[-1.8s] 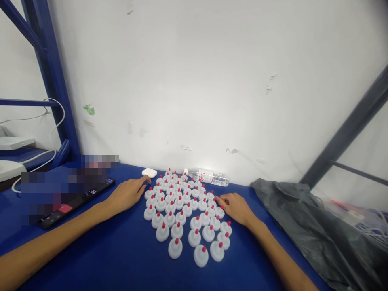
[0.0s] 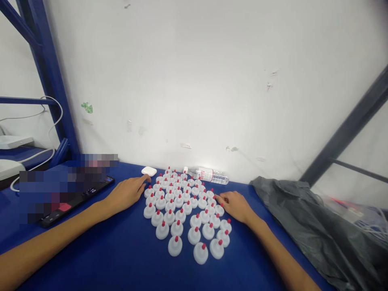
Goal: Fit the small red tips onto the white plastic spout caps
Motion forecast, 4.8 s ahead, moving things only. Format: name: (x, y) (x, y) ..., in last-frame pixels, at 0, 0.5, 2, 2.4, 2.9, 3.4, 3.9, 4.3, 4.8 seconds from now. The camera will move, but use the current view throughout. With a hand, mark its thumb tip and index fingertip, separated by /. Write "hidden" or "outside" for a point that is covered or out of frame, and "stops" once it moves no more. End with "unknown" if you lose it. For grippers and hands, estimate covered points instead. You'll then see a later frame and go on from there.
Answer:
white plastic spout cap: hidden hidden hidden (171, 215) (171, 215) (172, 215) (215, 191) (242, 177) (229, 187)
white plastic spout cap: (162, 231) (162, 231) (162, 231) (155, 220) (159, 215) (155, 216) (150, 217) stops
left hand: (144, 184)/(149, 183) (144, 184)/(150, 182) (144, 184)/(149, 183) (143, 177)/(148, 178) (161, 210)/(154, 216) (162, 211)/(165, 217) (150, 205)/(145, 222) (147, 187)/(139, 199) (152, 186)/(154, 187)

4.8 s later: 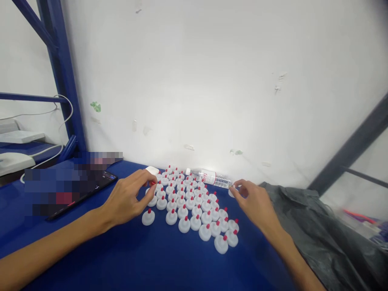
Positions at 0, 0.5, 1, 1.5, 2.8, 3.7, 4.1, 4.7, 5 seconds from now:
white plastic spout cap: (233, 192) (233, 201) (232, 205) stops
white plastic spout cap: (148, 217) (148, 217) (148, 217) (148, 218) (186, 226) (236, 212) (228, 217) stops
white plastic spout cap: (172, 217) (172, 217) (172, 217) (172, 217) (172, 217) (172, 217) (172, 217) (169, 219) (167, 237)
small red tip: (156, 181) (156, 178) (130, 213) hidden hidden hidden hidden hidden hidden
left hand: (154, 186)/(156, 187) (152, 180)/(156, 180) (139, 213)/(128, 218) (149, 214)/(154, 211) (143, 220)/(135, 243) (151, 223)/(160, 227) (150, 223)/(155, 228) (148, 215)/(156, 221) (154, 235)/(158, 231)
right hand: (232, 187)/(233, 191) (235, 194)/(235, 200) (234, 200)/(233, 204) (227, 190)/(225, 195) (193, 224)/(183, 214) (231, 206)/(234, 211) (224, 196)/(222, 199) (166, 242)/(164, 219) (167, 248)/(157, 244)

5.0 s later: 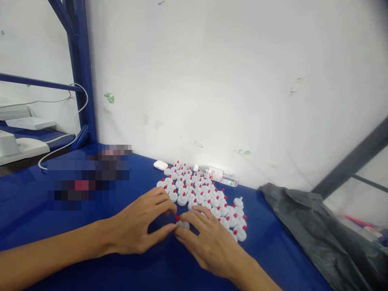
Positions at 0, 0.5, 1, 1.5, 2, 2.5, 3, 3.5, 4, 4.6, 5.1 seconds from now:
white plastic spout cap: (182, 226) (178, 234) (244, 184) (248, 213) (250, 222) stops
white plastic spout cap: hidden hidden hidden hidden hidden (235, 197) (186, 231) (185, 247) (187, 236) (245, 196) (241, 220)
left hand: (171, 223)/(175, 219) (176, 221)/(160, 237) (168, 206)/(170, 211) (167, 221)/(170, 224) (167, 221)/(171, 222) (169, 210)/(177, 215) (175, 238)/(175, 246) (178, 242)/(173, 248) (183, 221)/(170, 246) (173, 218)/(174, 224) (170, 225)/(173, 227)
right hand: (183, 236)/(174, 231) (180, 242)/(176, 244) (241, 186)/(238, 174) (250, 205)/(251, 208) (246, 203)/(247, 213) (240, 193)/(238, 195) (186, 240)/(182, 235) (179, 252)/(177, 241) (184, 239)/(178, 225) (242, 191)/(243, 193) (240, 217)/(241, 219)

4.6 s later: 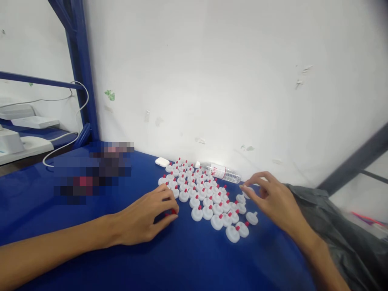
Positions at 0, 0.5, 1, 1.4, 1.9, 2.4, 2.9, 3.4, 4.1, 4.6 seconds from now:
white plastic spout cap: (247, 192) (243, 216) stops
white plastic spout cap: (242, 230) (242, 230) (248, 232) (224, 217) (191, 256) (240, 191) (250, 206) stops
white plastic spout cap: hidden hidden hidden hidden hidden hidden hidden (235, 197) (192, 246) (220, 213)
left hand: (174, 214)/(176, 219) (171, 220)/(175, 222) (173, 214)/(177, 218) (173, 215)/(181, 218) (180, 250)/(181, 252) (173, 219)/(176, 226) (172, 220)/(177, 224) (174, 218)/(179, 219) (181, 244)/(184, 240) (168, 212)/(166, 227)
right hand: (244, 187)/(245, 190) (242, 214)/(244, 216) (247, 224)/(250, 226) (219, 212)/(221, 212) (183, 281)/(194, 241) (237, 190)/(238, 189) (251, 198)/(252, 202) (238, 194)/(239, 198) (179, 278)/(192, 241) (215, 211)/(213, 208)

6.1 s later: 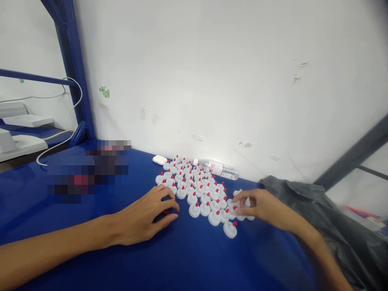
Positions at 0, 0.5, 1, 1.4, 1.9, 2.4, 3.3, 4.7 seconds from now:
white plastic spout cap: (231, 213) (223, 190) (189, 234) (187, 244) (237, 186) (234, 211) hidden hidden
white plastic spout cap: (230, 230) (230, 230) (230, 230) (230, 230) (230, 230) (230, 230) (231, 229) (220, 210)
left hand: (173, 215)/(179, 215) (174, 216)/(185, 207) (178, 254)/(185, 234) (178, 246)/(177, 241) (169, 213)/(170, 221) (174, 224)/(179, 224) (176, 224)/(182, 219) (165, 209)/(162, 223)
right hand: (233, 206)/(233, 205) (221, 194)/(219, 190) (183, 257)/(189, 230) (176, 271)/(188, 242) (233, 187)/(232, 182) (233, 204)/(235, 209) (233, 223)/(236, 228) (215, 215)/(215, 209)

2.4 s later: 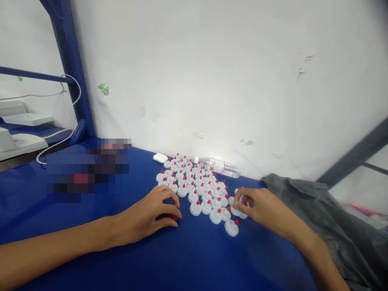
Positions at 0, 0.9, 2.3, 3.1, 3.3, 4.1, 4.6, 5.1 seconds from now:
white plastic spout cap: (232, 228) (233, 228) (222, 208) (241, 199) hidden hidden hidden hidden
white plastic spout cap: (216, 217) (216, 217) (216, 217) (216, 217) (216, 217) (214, 215) (188, 256) (202, 237)
left hand: (175, 222)/(180, 222) (177, 223)/(183, 217) (165, 208)/(163, 221) (171, 217)/(175, 220) (168, 213)/(171, 218) (172, 215)/(178, 219) (181, 248)/(183, 246) (164, 203)/(159, 220)
right hand: (235, 202)/(237, 207) (235, 222)/(238, 226) (217, 213)/(217, 207) (235, 186)/(232, 187) (236, 185)/(235, 186) (210, 212)/(209, 211) (180, 261)/(193, 243) (196, 246)/(196, 236)

